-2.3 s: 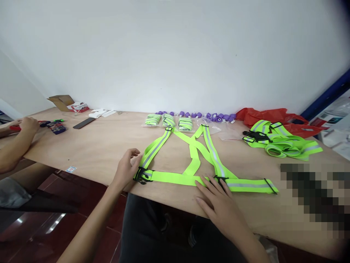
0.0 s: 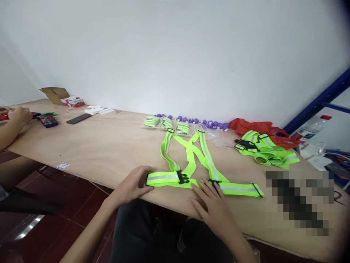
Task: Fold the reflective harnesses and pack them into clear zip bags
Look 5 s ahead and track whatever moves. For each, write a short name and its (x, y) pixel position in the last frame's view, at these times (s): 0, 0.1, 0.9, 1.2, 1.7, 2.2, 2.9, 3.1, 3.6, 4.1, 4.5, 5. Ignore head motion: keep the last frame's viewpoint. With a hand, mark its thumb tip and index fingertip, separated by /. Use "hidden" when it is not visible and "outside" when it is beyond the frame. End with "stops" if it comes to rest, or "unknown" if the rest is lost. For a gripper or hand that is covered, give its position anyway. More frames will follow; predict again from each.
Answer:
left hand: (153, 186)/(155, 169) (150, 186)/(153, 172) (152, 176)/(153, 165) (145, 182)/(153, 171) (144, 183)/(150, 170) (160, 185)/(161, 170) (147, 183)/(150, 170) (148, 185)/(150, 171) (151, 185)/(153, 171) (149, 188)/(156, 173) (152, 189)/(156, 171) (181, 196)/(183, 181)

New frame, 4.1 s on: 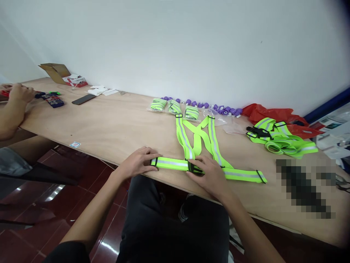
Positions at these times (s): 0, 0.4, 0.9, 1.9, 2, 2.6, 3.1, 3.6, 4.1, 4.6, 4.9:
left hand: (159, 169)/(166, 156) (161, 170)/(165, 154) (189, 177)/(192, 164) (187, 171)/(191, 160) (189, 170)/(193, 158) (193, 170)/(196, 159) (194, 171)/(197, 159) (197, 172)/(200, 162) (197, 171)/(201, 162) (170, 168)/(173, 153) (166, 168)/(169, 157)
right hand: (189, 170)/(188, 161) (189, 173)/(188, 162) (224, 177)/(222, 163) (224, 175)/(224, 164) (224, 175)/(224, 164) (223, 176)/(226, 164) (222, 177)/(223, 164) (220, 179)/(220, 165) (219, 179)/(219, 165) (220, 178)/(217, 165) (223, 179)/(222, 167)

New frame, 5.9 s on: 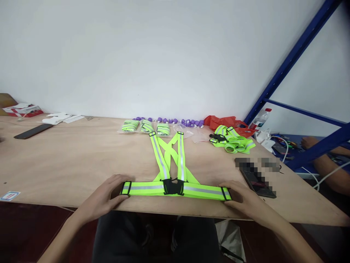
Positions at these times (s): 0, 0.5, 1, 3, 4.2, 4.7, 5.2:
left hand: (127, 192)/(135, 180) (125, 197)/(132, 183) (181, 213)/(189, 188) (183, 199)/(186, 190) (183, 194)/(185, 187) (183, 194)/(186, 188) (183, 195)/(187, 190)
right hand: (225, 198)/(217, 185) (225, 209)/(214, 190) (196, 173)/(191, 164) (182, 137)/(181, 134) (181, 131)/(184, 131) (180, 133)/(180, 131) (153, 137)/(151, 136)

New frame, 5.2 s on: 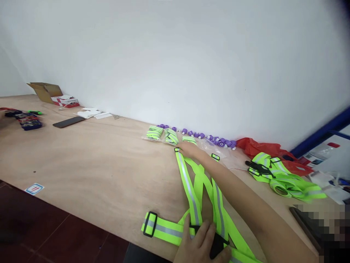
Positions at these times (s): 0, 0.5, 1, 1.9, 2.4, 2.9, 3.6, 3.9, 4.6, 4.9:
left hand: (224, 249)/(230, 244) (223, 245)/(227, 242) (220, 246)/(229, 241) (214, 257)/(230, 241) (145, 238)/(145, 210) (162, 248)/(163, 216) (166, 237)/(167, 209) (157, 233)/(153, 202) (160, 227)/(159, 206) (159, 224)/(158, 204)
right hand: (179, 150)/(175, 148) (180, 148)/(179, 146) (175, 151)/(175, 147) outside outside outside/(265, 257) outside/(266, 255) outside/(277, 261) outside/(293, 256) outside/(292, 252)

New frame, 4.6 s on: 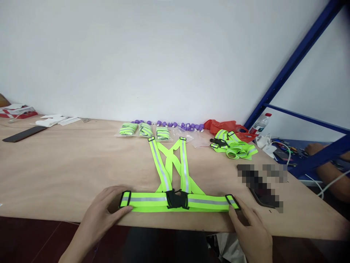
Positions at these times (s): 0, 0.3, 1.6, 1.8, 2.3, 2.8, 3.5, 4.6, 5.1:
left hand: (131, 204)/(131, 189) (131, 202)/(131, 188) (131, 200)/(132, 190) (132, 204)/(132, 190) (133, 199)/(132, 189) (138, 196)/(141, 185) (179, 205)/(188, 200) (185, 238)/(191, 226) (163, 211)/(169, 202)
right hand: (231, 206)/(234, 196) (233, 205)/(233, 194) (227, 198)/(230, 195) (229, 200)/(233, 200) (225, 197)/(223, 198) (223, 195)/(222, 199) (225, 195)/(223, 194) (171, 202)/(167, 205) (169, 210)/(166, 210)

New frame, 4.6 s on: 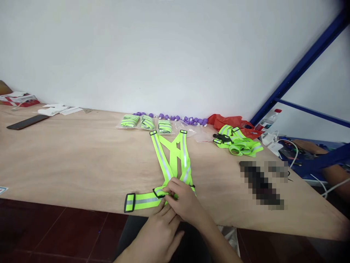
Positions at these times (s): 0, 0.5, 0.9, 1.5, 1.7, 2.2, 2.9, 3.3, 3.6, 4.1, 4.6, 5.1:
left hand: (183, 230)/(190, 219) (162, 203)/(169, 194) (164, 203)/(170, 201) (165, 206)/(171, 197) (164, 205)/(171, 197) (165, 205)/(173, 193) (165, 205)/(172, 196) (164, 203)/(167, 191) (148, 210)/(153, 187) (130, 210)/(136, 188) (140, 209)/(141, 190) (154, 198)/(150, 185)
right hand: (171, 194)/(166, 198) (169, 202)/(165, 201) (197, 198)/(193, 189) (200, 199)/(187, 186) (196, 196)/(182, 185) (196, 198)/(184, 194) (192, 203)/(180, 190) (169, 223)/(163, 195) (169, 224)/(162, 197) (169, 222)/(162, 196) stops

